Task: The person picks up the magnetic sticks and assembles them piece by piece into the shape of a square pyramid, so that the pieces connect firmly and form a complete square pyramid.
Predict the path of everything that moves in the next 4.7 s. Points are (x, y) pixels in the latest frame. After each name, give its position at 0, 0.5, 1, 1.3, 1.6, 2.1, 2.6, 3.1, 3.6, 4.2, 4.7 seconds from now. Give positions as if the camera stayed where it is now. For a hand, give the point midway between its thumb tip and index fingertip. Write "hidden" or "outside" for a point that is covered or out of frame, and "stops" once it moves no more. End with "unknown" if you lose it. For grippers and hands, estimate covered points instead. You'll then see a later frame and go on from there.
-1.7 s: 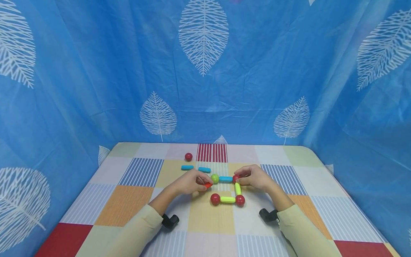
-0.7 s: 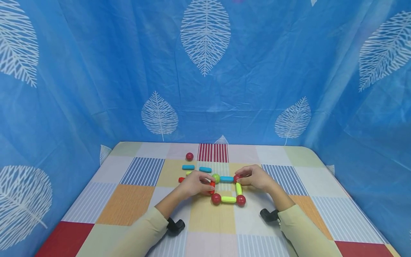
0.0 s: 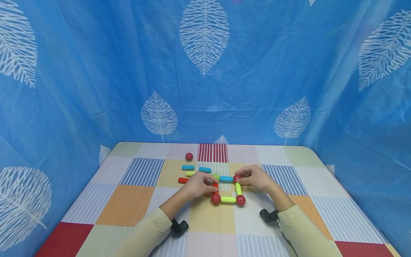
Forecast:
red magnetic stick: (184, 181) (184, 181) (184, 181) (184, 181) (186, 181) (187, 180) (198, 183) (207, 186) (215, 190) stops
left hand: (219, 188) (208, 182) (194, 177) (189, 180) (189, 183) (191, 183) (203, 185) (210, 189) (218, 191) (220, 192) (213, 188)

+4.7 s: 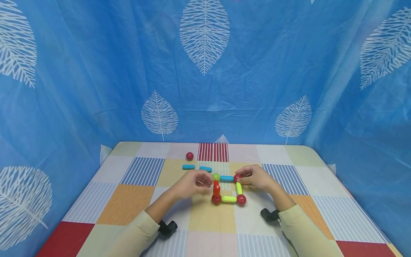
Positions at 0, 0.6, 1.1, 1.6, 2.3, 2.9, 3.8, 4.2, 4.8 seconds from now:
red magnetic stick: (216, 185) (216, 185) (216, 185) (216, 185) (216, 192) (219, 195) stops
red magnetic stick: (217, 191) (217, 191) (217, 191) (217, 191) (225, 196) (230, 196) stops
left hand: (213, 188) (211, 179) (200, 173) (208, 174) (214, 184) (212, 184) (198, 173) (199, 175) (203, 174)
right hand: (238, 179) (239, 180) (239, 179) (240, 185) (243, 193) stops

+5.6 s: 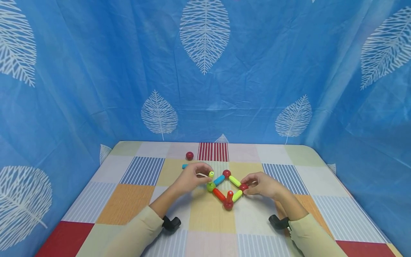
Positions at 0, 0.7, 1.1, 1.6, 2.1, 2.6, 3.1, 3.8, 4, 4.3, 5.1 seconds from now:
red magnetic stick: (219, 195) (219, 195) (225, 199) (225, 200) (232, 196) stops
red magnetic stick: (230, 196) (230, 196) (239, 197) (240, 196) (242, 183) stops
yellow-green magnetic stick: (211, 178) (212, 180) (214, 188) (214, 190) (224, 196) stops
blue magnetic stick: (185, 166) (185, 166) (185, 166) (185, 166) (185, 166) (185, 166) (185, 166) (185, 166) (190, 166) (191, 166) (198, 169)
left hand: (214, 177) (215, 180) (213, 186) (216, 175) (211, 186) (210, 187) (203, 176) (194, 167) (194, 167) (194, 167) (202, 171)
right hand: (244, 191) (244, 191) (244, 185) (240, 200) (241, 190) stops

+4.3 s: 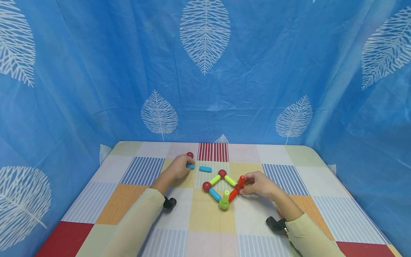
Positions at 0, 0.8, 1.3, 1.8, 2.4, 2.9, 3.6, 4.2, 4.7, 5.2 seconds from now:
red magnetic stick: (233, 195) (233, 195) (233, 195) (233, 195) (233, 195) (238, 193) (237, 192) (231, 182) stops
red magnetic stick: (242, 181) (242, 181) (242, 181) (242, 181) (242, 181) (240, 177) (239, 175) (223, 168) stops
yellow-green magnetic stick: (226, 196) (226, 196) (226, 196) (226, 196) (226, 196) (240, 198) (241, 196) (242, 181) stops
blue magnetic stick: (191, 166) (199, 170) (205, 173) (207, 179) (207, 179) (213, 192) (214, 194) (228, 200) stops
left hand: (194, 167) (202, 172) (208, 175) (210, 180) (210, 181) (211, 192) (216, 180) (210, 191) (210, 184) (212, 171)
right hand: (240, 190) (240, 189) (240, 189) (240, 190) (239, 189) (242, 186) (241, 204) (242, 191) stops

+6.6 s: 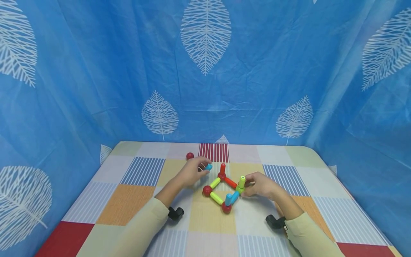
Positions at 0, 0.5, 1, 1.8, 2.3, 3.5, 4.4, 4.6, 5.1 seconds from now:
magnetic stick and ball frame: (224, 191) (224, 191) (224, 191) (224, 191) (224, 190) (215, 176) stops
red magnetic stick: (231, 183) (231, 183) (231, 183) (231, 183) (230, 182) (215, 166) stops
red magnetic stick: (223, 169) (223, 169) (223, 169) (223, 169) (221, 168) (205, 158) stops
yellow-green magnetic stick: (242, 181) (242, 181) (242, 181) (242, 181) (241, 179) (226, 160) stops
blue magnetic stick: (228, 200) (228, 200) (228, 200) (228, 200) (230, 198) (227, 178) (227, 177) (225, 175) (222, 174)
blue magnetic stick: (208, 168) (207, 173) (207, 181) (208, 183) (208, 184) (204, 176) (204, 176) (205, 175) (208, 173)
left hand: (212, 169) (210, 174) (210, 182) (211, 185) (209, 190) (205, 184) (205, 178) (207, 174) (210, 171)
right hand: (242, 193) (241, 192) (241, 192) (241, 191) (243, 204) (227, 187) (229, 180) (226, 177) (222, 173)

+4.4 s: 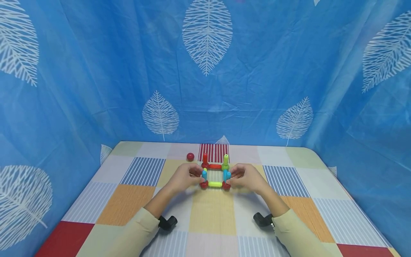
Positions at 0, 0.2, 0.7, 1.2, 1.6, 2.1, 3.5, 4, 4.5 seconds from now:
left hand: (205, 178) (208, 175) (211, 171) (211, 171) (206, 157) (210, 162) (194, 153) (194, 154) (195, 157)
right hand: (229, 181) (226, 177) (223, 174) (223, 171) (230, 159) (224, 162) (231, 172) (228, 185) (228, 186)

